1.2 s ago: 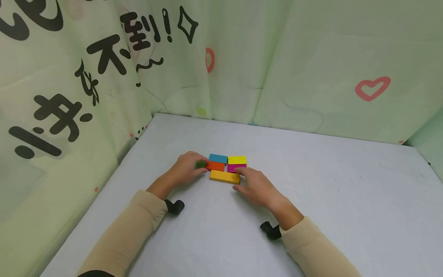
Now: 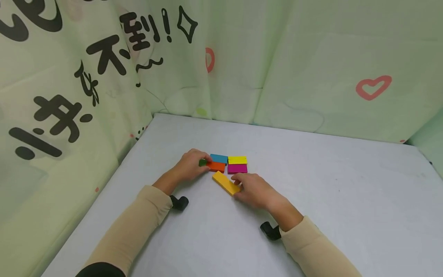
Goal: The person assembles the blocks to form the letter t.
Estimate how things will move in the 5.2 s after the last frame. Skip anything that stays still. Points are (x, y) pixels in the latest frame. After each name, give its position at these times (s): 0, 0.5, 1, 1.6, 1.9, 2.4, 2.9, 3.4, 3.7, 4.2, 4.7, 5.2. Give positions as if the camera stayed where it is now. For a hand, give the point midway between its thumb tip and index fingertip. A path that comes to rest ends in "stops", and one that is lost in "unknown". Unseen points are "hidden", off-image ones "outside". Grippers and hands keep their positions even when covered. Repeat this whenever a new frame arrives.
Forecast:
long amber block: (226, 183) (224, 186) (223, 187) (223, 189) (223, 191) (224, 192) (224, 192) (225, 193) (224, 194) (218, 197) stops
red-orange block: (216, 166) (216, 166) (216, 167) (216, 168) (216, 169) (216, 168) (215, 169) (215, 173) (215, 174) (212, 176) stops
left hand: (217, 165) (217, 165) (218, 166) (217, 167) (218, 166) (220, 168) (220, 169) (220, 172) (219, 173) (216, 176) stops
right hand: (238, 187) (237, 190) (231, 188) (232, 193) (231, 192) (230, 191) (230, 192) (230, 194) (228, 195) (223, 198) (221, 198) (224, 195)

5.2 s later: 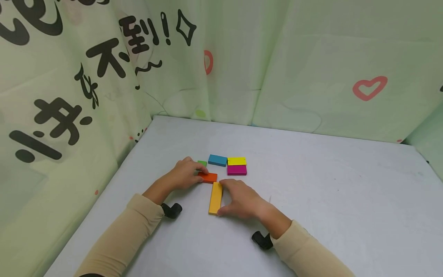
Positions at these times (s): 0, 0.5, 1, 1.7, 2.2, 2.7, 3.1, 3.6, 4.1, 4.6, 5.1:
left hand: (212, 177) (212, 177) (208, 177) (207, 176) (207, 177) (208, 176) (208, 176) (208, 176) (208, 176) (214, 181) (218, 189)
right hand: (224, 196) (223, 196) (219, 196) (217, 196) (220, 194) (236, 180) (247, 172) stops

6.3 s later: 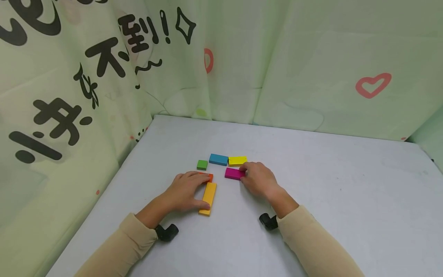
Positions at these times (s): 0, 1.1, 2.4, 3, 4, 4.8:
magenta block: (235, 174) (227, 179) (223, 178) stops
right hand: (246, 174) (238, 179) (235, 179) stops

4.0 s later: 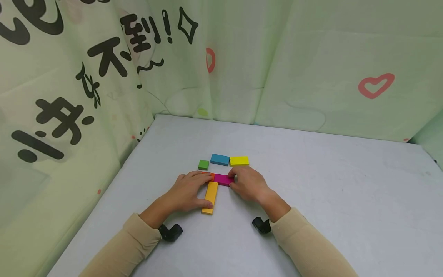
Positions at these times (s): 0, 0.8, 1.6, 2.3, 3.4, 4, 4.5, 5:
right hand: (234, 180) (234, 181) (234, 180) (245, 164) (241, 158) stops

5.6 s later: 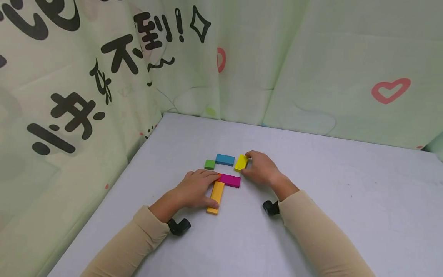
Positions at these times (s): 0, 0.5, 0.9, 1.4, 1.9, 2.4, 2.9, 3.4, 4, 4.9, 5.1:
bright yellow block: (242, 162) (241, 163) (238, 163) (234, 164) (231, 163) (228, 164) (226, 164) stops
blue block: (225, 159) (225, 159) (225, 159) (221, 159) (219, 158) (216, 158) (214, 158) stops
right hand: (249, 163) (249, 163) (246, 163) (241, 163) (238, 162) (236, 163) (234, 163) stops

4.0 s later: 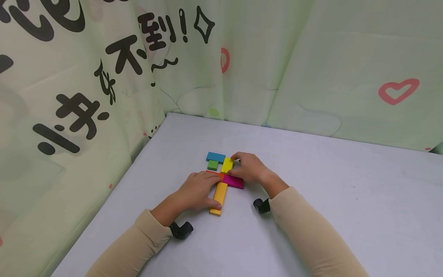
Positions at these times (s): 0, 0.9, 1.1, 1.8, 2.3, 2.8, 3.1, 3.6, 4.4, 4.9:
right hand: (236, 165) (235, 165) (234, 164) (233, 164) (234, 167) (231, 173) (231, 174) (230, 176) stops

